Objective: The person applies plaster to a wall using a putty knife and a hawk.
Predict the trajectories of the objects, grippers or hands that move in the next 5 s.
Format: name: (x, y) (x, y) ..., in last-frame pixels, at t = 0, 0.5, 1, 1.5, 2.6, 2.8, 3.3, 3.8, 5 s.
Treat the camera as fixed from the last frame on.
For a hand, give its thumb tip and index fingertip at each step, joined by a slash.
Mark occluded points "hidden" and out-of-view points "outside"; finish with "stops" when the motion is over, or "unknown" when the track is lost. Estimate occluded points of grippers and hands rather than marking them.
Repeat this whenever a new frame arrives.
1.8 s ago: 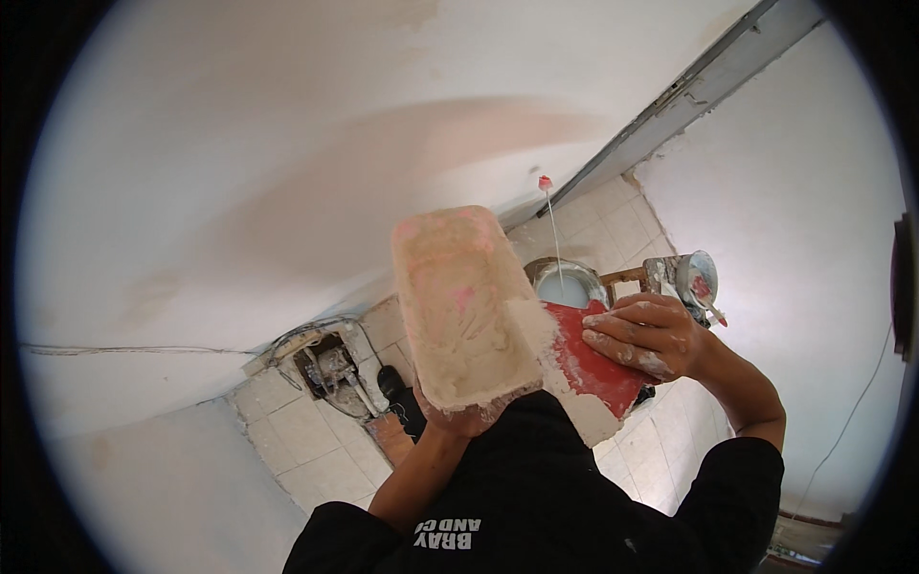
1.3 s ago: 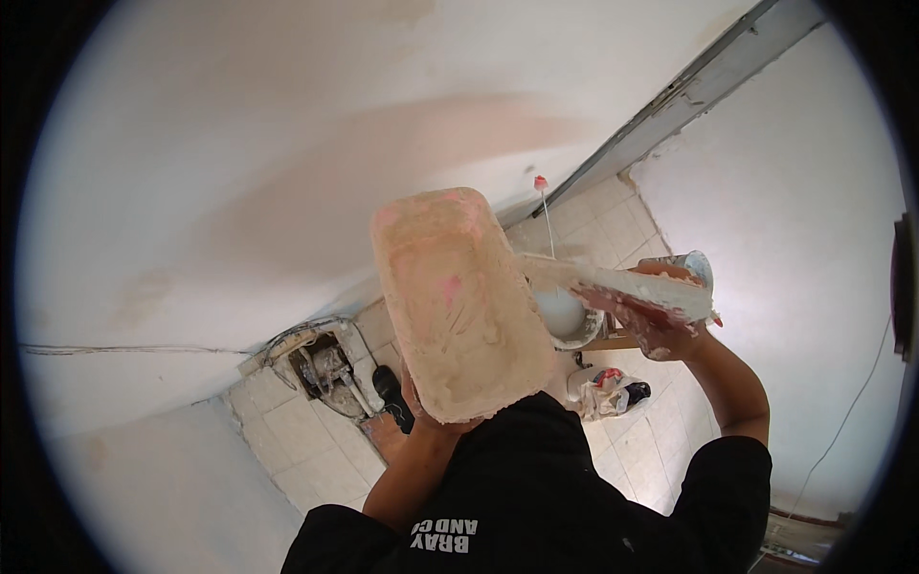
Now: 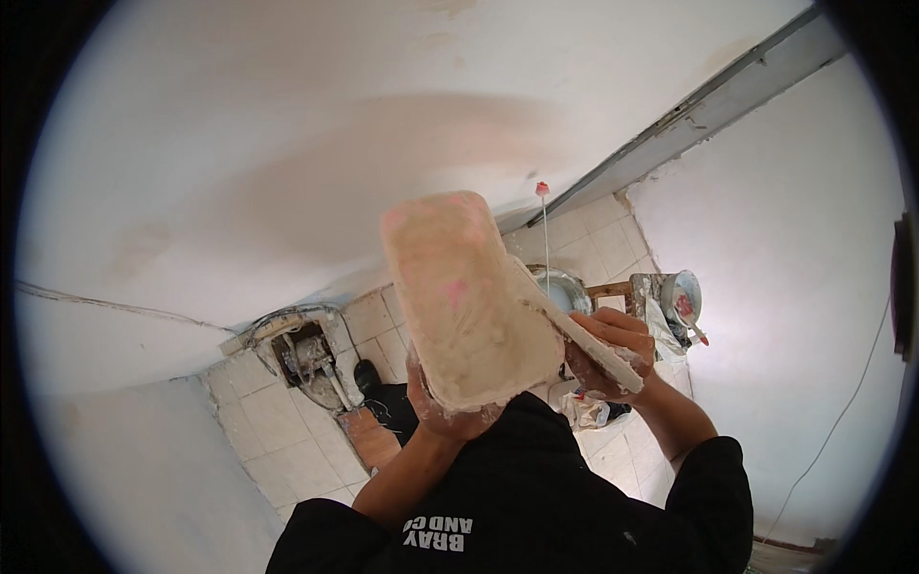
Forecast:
pink plastic plaster tub: (468, 300) (474, 300) (481, 302) (480, 303) (481, 301) (480, 300) (459, 292) (386, 277) (450, 298)
red plastic putty scraper: (577, 333) (581, 336) (585, 341) (583, 339) (588, 360) (589, 364) (583, 352) (576, 323) (543, 248)
left hand: (415, 342)/(473, 310) (421, 342)/(476, 309) (431, 343)/(481, 314) (430, 345)/(490, 311) (428, 344)/(491, 308) (429, 340)/(485, 308) (519, 363)/(428, 329) (472, 339)/(375, 332) (390, 338)/(426, 288)
right hand: (560, 368)/(563, 322) (566, 354)/(566, 328) (572, 356)/(571, 338) (577, 349)/(576, 337) (580, 369)/(583, 353) (582, 370)/(586, 354) (579, 371)/(582, 340) (571, 360)/(577, 329) (576, 273)/(577, 207)

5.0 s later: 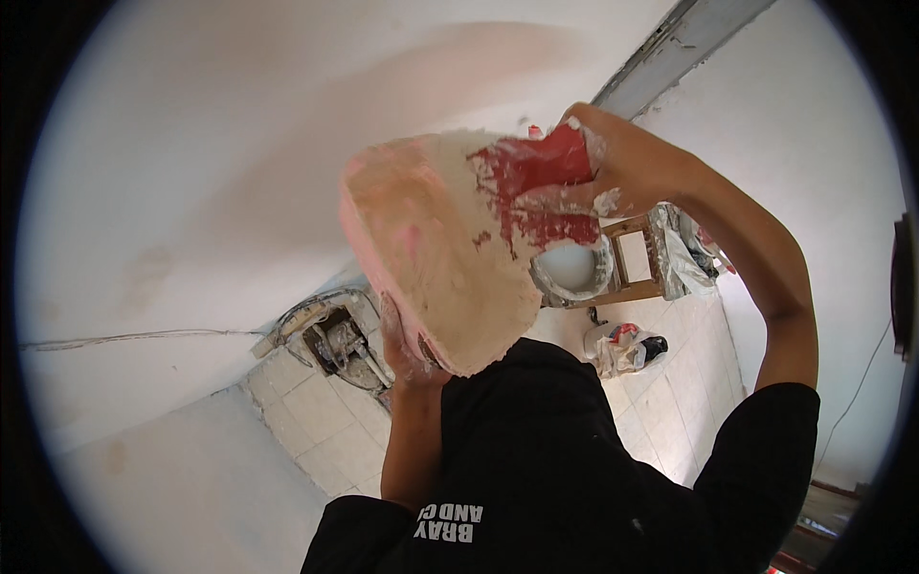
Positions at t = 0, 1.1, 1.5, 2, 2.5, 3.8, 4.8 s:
pink plastic plaster tub: (434, 258) (391, 268) (402, 270) (380, 248) (394, 268) (392, 318) (372, 339)
red plastic putty scraper: (517, 189) (486, 179) (445, 254) (470, 255) (511, 199) (463, 225) (458, 218)
left hand: (378, 308)/(410, 253) (375, 318)/(435, 260) (361, 328)/(392, 279) (363, 320)/(397, 269) (359, 319)/(383, 269) (391, 325)/(415, 323) (393, 361)/(403, 356)
right hand: (557, 209)/(547, 140) (501, 199)/(496, 181) (488, 280)/(514, 252) (477, 268)/(479, 233) (540, 189)/(528, 172) (455, 228)/(456, 226) (462, 220)/(457, 219)

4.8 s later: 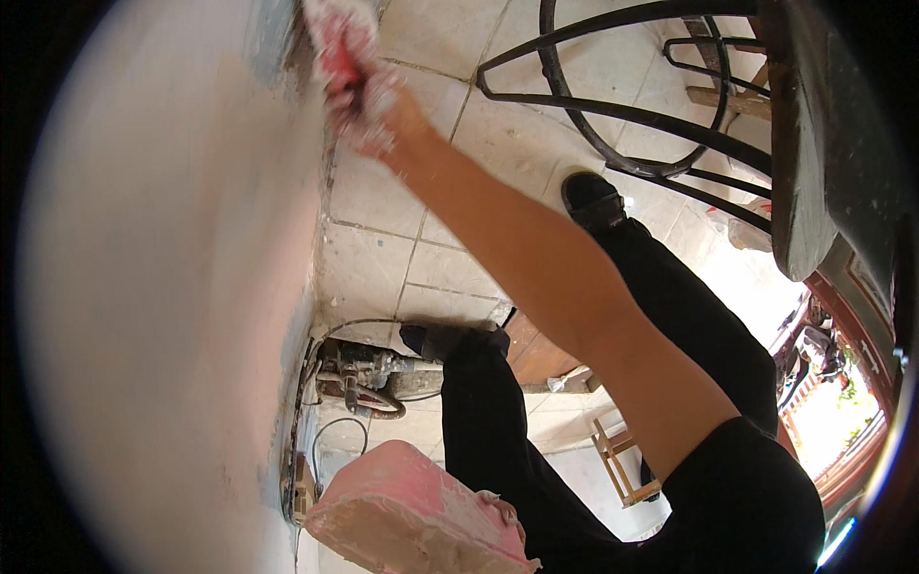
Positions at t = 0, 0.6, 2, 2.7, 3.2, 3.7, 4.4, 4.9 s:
pink plastic plaster tub: (416, 517) (424, 530) (417, 542) (419, 544) (415, 547) (414, 546) (418, 551) (412, 545)
red plastic putty scraper: (339, 43) (413, 70) (308, 164) (291, 220) (276, 98) (369, 5) (405, 15) (309, 268)
left hand: (477, 504)/(491, 513) (450, 531)/(494, 511) (438, 534)/(481, 512) (446, 532)/(481, 519) (439, 540)/(475, 522) (444, 539)/(476, 523) (449, 535)/(481, 524) (435, 539)/(470, 522)
right hand: (355, 34)/(339, 47) (410, 39)/(411, 45) (326, 197)/(309, 149) (326, 235)/(309, 235) (284, 145)/(281, 80) (381, 8)/outside (386, 30)/(384, 17) (338, 278)/(303, 256)

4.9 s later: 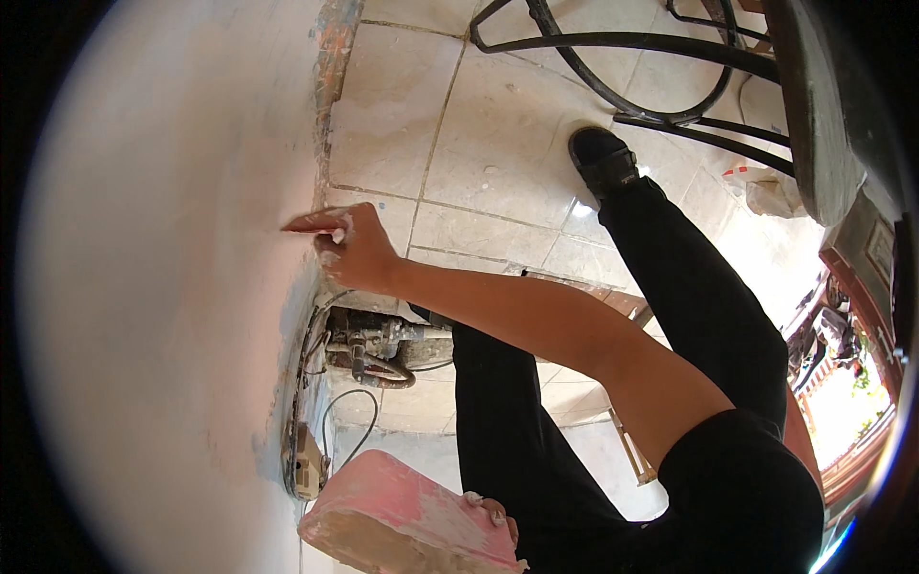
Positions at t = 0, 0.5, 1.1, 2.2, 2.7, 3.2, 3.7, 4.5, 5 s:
pink plastic plaster tub: (406, 521) (399, 522) (405, 521) (399, 542) (403, 542) (407, 544) (400, 553) (393, 552) (390, 518)
red plastic putty scraper: (302, 230) (315, 51) (378, 16) (303, 262) (280, 132) (355, 15) (368, 117) (372, 25) (311, 138)
left hand: (432, 515)/(468, 498) (430, 517)/(460, 503) (424, 520)/(443, 497) (412, 548)/(428, 524) (419, 547)/(436, 522) (414, 548)/(437, 520) (412, 556)/(433, 528) (411, 562)/(432, 535) (407, 538)/(427, 509)
right hand: (331, 239)/(295, 218) (307, 72)/(309, 41) (367, 29)/(363, 21) (329, 267)/(306, 255) (295, 165)/(279, 142) (346, 30)/(351, 20) (364, 113)/(351, 111) (366, 47)/(371, 31) (324, 158)/(311, 132)

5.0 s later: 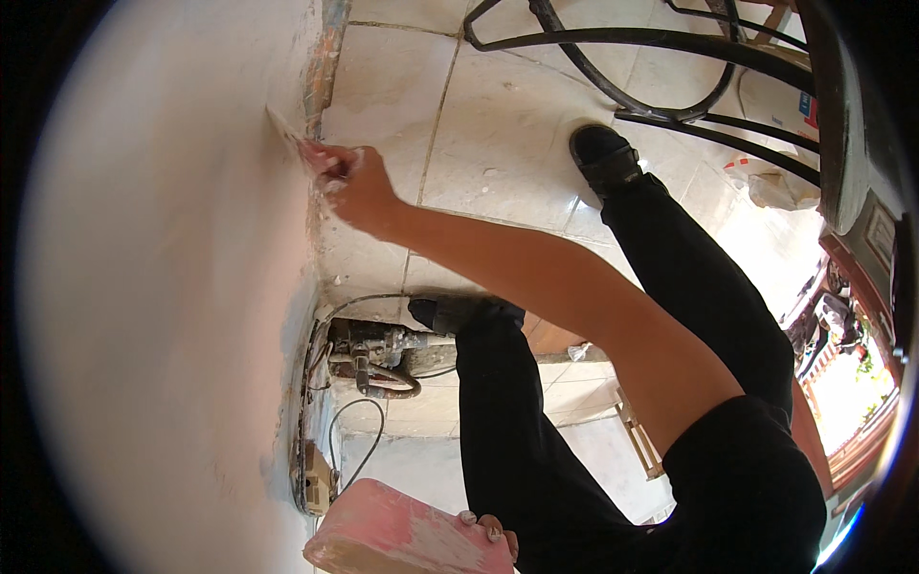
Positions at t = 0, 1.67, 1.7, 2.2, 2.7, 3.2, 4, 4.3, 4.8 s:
pink plastic plaster tub: (406, 535) (433, 566) (435, 567) outside hidden hidden hidden hidden hidden
red plastic putty scraper: (304, 146) (465, 310) (496, 310) hidden hidden hidden hidden hidden hidden
left hand: (424, 553)/(443, 525) (439, 570)/(453, 533) (439, 570)/(453, 532) outside unknown
right hand: (319, 167)/(304, 140) (458, 333)/(448, 317) (490, 329)/(483, 304) unknown

